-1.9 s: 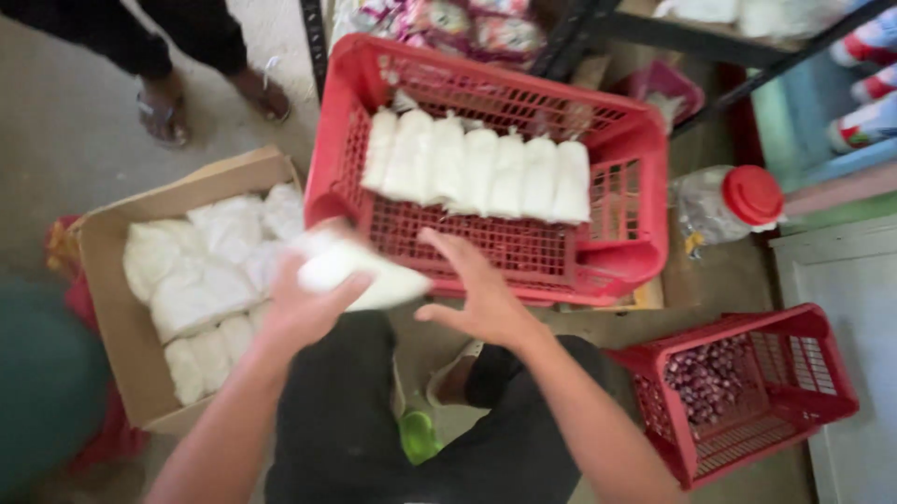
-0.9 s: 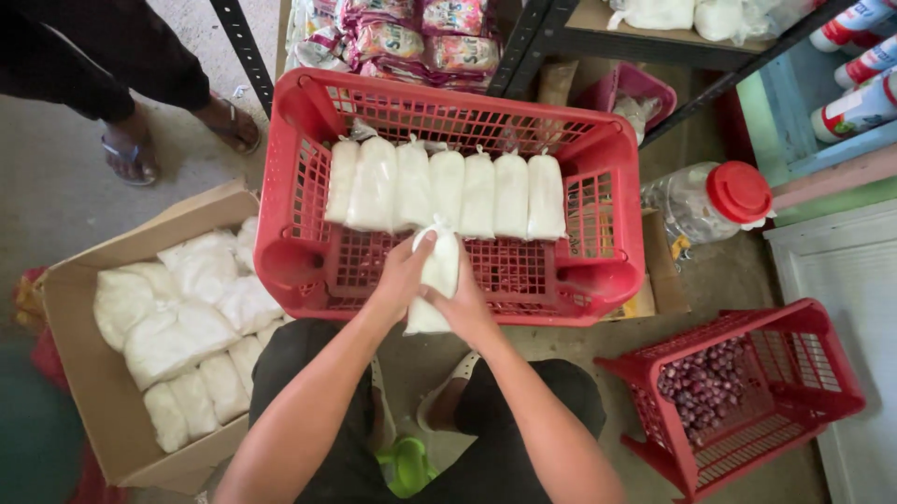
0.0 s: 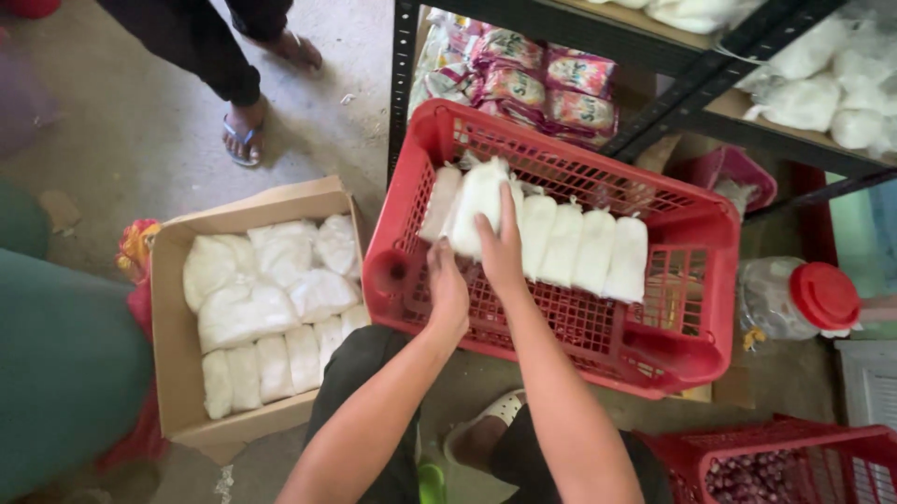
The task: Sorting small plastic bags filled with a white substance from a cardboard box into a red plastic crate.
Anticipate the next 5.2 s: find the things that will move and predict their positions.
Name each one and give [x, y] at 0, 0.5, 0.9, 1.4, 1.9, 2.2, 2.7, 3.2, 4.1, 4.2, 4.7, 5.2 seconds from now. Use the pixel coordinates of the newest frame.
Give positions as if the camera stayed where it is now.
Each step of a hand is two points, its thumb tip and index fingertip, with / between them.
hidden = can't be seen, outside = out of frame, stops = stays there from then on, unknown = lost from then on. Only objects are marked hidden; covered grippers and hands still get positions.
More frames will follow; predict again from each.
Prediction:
small plastic bag of white powder: [356, 328] [356, 328] [356, 328] [356, 328] [356, 328] [356, 328] [356, 328] [356, 328] [365, 338] [366, 339] [341, 323] [433, 363]
left hand: [448, 245]/[449, 237] [445, 234]/[439, 229] [444, 240]/[447, 236] [454, 243]/[456, 237] [457, 234]/[458, 238] [463, 232]/[469, 233] [396, 292]/[422, 280] [353, 325]/[346, 316] [363, 307]/[350, 307] [365, 307]/[352, 302] [332, 334]/[313, 316] [389, 295]/[372, 254]
right hand: [475, 217]/[501, 184] [446, 238]/[455, 202] [440, 247]/[456, 204] [450, 252]/[460, 215] [443, 273]/[457, 222] [458, 271]/[459, 230] [460, 305]/[467, 293] [460, 303]/[466, 305] [460, 314]/[463, 315] [460, 314]/[463, 314] [459, 307]/[460, 299] [493, 387]/[494, 334]

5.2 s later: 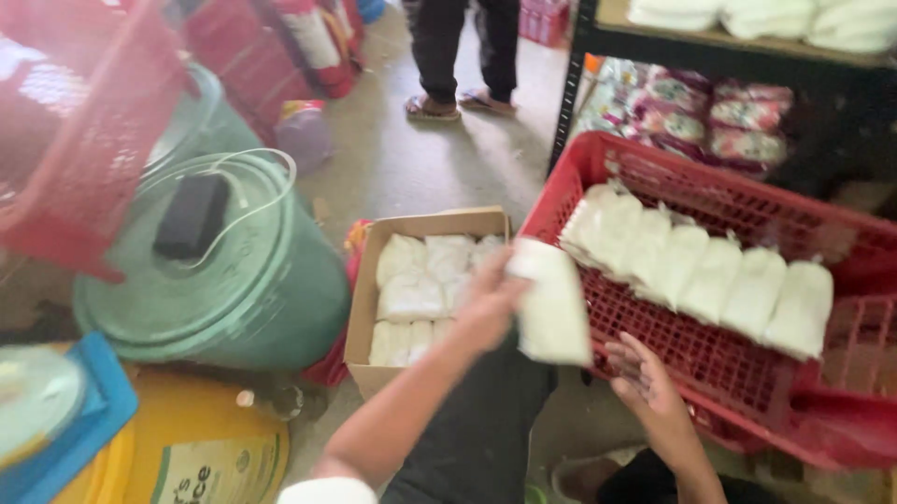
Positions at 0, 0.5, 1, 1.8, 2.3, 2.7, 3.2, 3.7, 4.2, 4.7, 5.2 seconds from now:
small plastic bag of white powder: [551, 302] [613, 386] [604, 389] [658, 400] [664, 390] [673, 386] [657, 295] [612, 235] [612, 232] [623, 234] [629, 240]
left hand: [526, 284]/[518, 253] [632, 335]/[622, 338] [641, 349]/[628, 342] [647, 427]/[650, 407] [645, 416]/[643, 408] [650, 413]/[654, 411] [626, 342]/[632, 337] [616, 324]/[625, 320] [617, 324]/[622, 319] [612, 324]/[615, 315] [506, 286]/[522, 286]
right hand: [607, 380]/[615, 339] [607, 385]/[611, 388] [620, 375]/[613, 389] [709, 374]/[705, 363] [688, 370]/[680, 359] [678, 378]/[687, 368] [666, 297]/[673, 285] [607, 253]/[637, 233] [601, 238]/[610, 209] [592, 223]/[618, 198] [585, 241]/[613, 213]

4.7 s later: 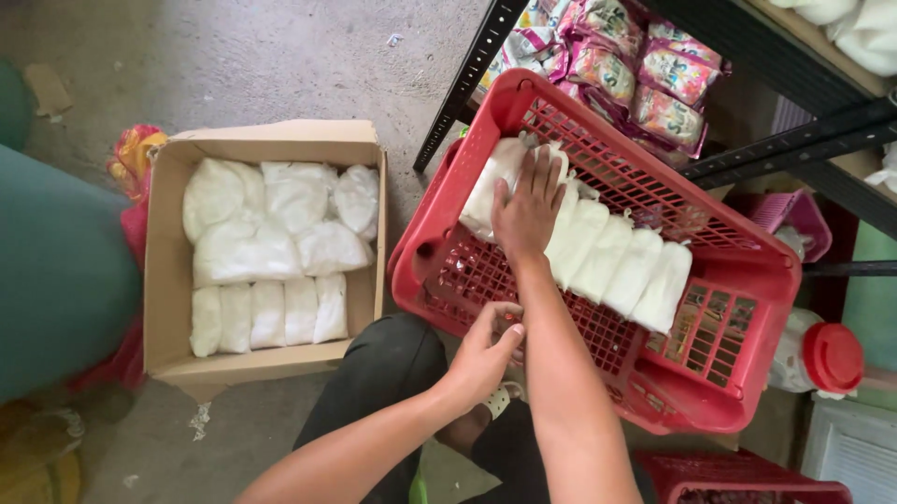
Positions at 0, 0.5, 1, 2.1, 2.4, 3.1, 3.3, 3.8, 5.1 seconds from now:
small plastic bag of white powder: [331, 308] [331, 308] [334, 298] [308, 301] [556, 420] [529, 405] [527, 396] [527, 398] [521, 392]
left hand: [521, 328]/[522, 312] [399, 301]/[419, 294] [344, 333]/[357, 310] [327, 319]/[308, 288] outside/[531, 463] [552, 381]/[543, 352] [544, 364]/[537, 347] [548, 376]/[546, 370] [545, 352]/[550, 356]
right hand: [500, 180]/[534, 151] [492, 207]/[526, 172] [488, 297]/[499, 272] [514, 368]/[518, 348] [602, 426]/[545, 386] [517, 409]/[513, 385] [508, 408]/[505, 384] [524, 392]/[509, 379] [497, 383]/[499, 356]

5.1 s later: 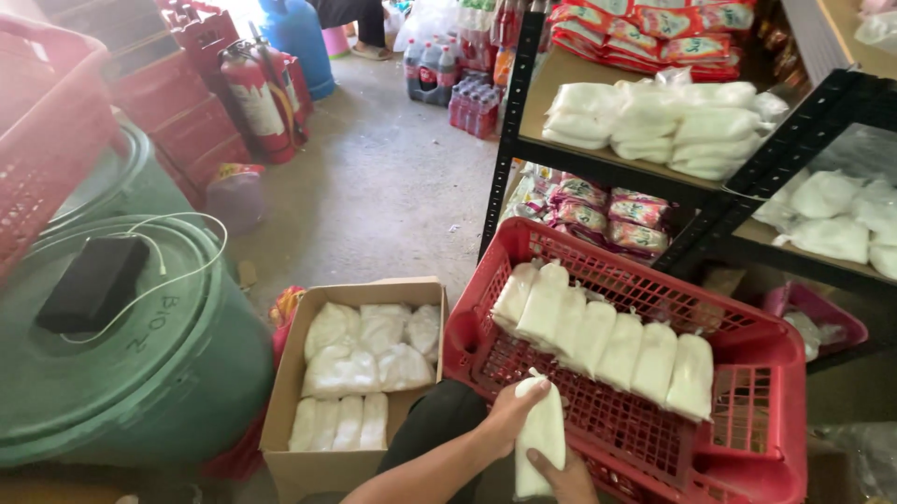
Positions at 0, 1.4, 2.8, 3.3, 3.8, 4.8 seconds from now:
small plastic bag of white powder: [540, 435] [608, 356] [573, 300] [572, 309] stops
small plastic bag of white powder: [374, 421] [374, 421] [374, 421] [374, 421] [373, 415] [445, 351]
left hand: [546, 385]/[555, 396] [574, 431]/[568, 417] [559, 467]/[555, 437] [397, 393]/[396, 390] [402, 405]/[406, 405] [443, 362]/[436, 346]
right hand: [529, 450]/[533, 433] [611, 358]/[634, 336] [523, 326]/[540, 287] [519, 336]/[539, 290] [520, 329]/[540, 283] [545, 406]/[559, 367]

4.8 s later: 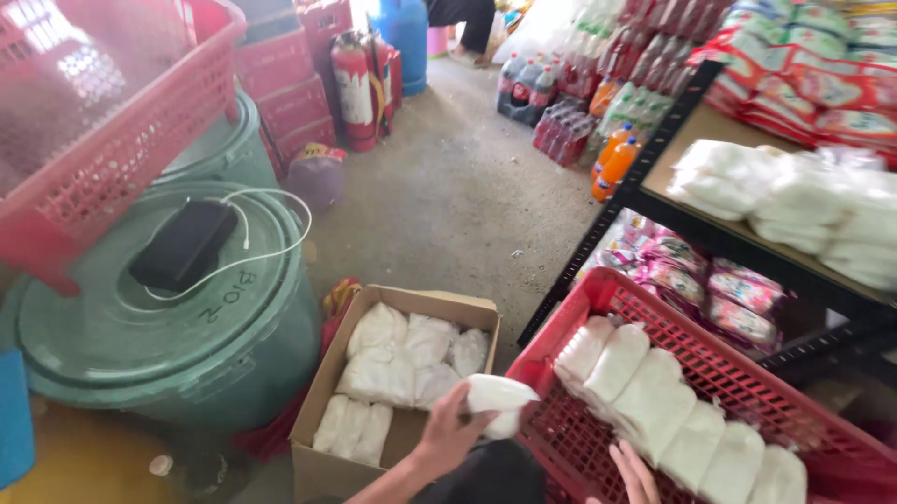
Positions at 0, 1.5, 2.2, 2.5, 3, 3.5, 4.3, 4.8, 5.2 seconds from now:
small plastic bag of white powder: [500, 402] outside outside outside outside outside [703, 477] [671, 419] [669, 415]
left hand: [495, 412]/[490, 393] outside outside outside outside outside [643, 476]/[635, 461] [625, 449]/[606, 429] [617, 433]/[596, 414]
right hand: [591, 487]/[618, 450] outside outside outside outside/[656, 490] outside/[668, 498] [696, 479]/[729, 460] [665, 437]/[685, 403] [640, 426]/[655, 397]

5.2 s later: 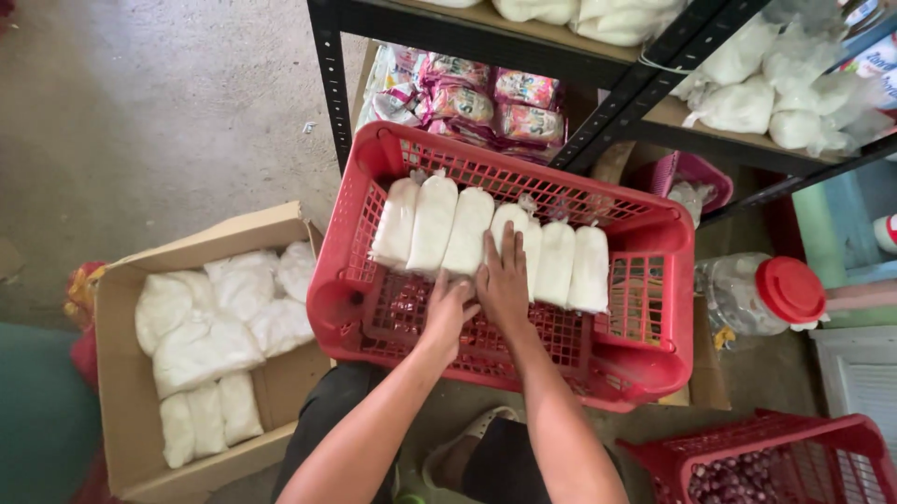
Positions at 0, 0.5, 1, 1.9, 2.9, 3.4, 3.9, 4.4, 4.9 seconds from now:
small plastic bag of white powder: [238, 407] [238, 407] [238, 407] [244, 401] [255, 386] [472, 390] [468, 377] [460, 367] [478, 358]
left hand: [464, 283]/[443, 269] [450, 301]/[458, 274] [250, 388]/[252, 374] [264, 386]/[257, 372] [240, 403]/[214, 383] [494, 398]/[490, 350] [480, 334]/[490, 339] [464, 324]/[473, 323] [482, 342]/[485, 325]
right hand: [484, 263]/[489, 229] [451, 270]/[477, 233] [398, 329]/[405, 303] [411, 328]/[414, 323] [421, 364]/[427, 328] [450, 420]/[459, 377] [463, 375]/[459, 359] [450, 383]/[450, 364] [472, 382]/[501, 331]

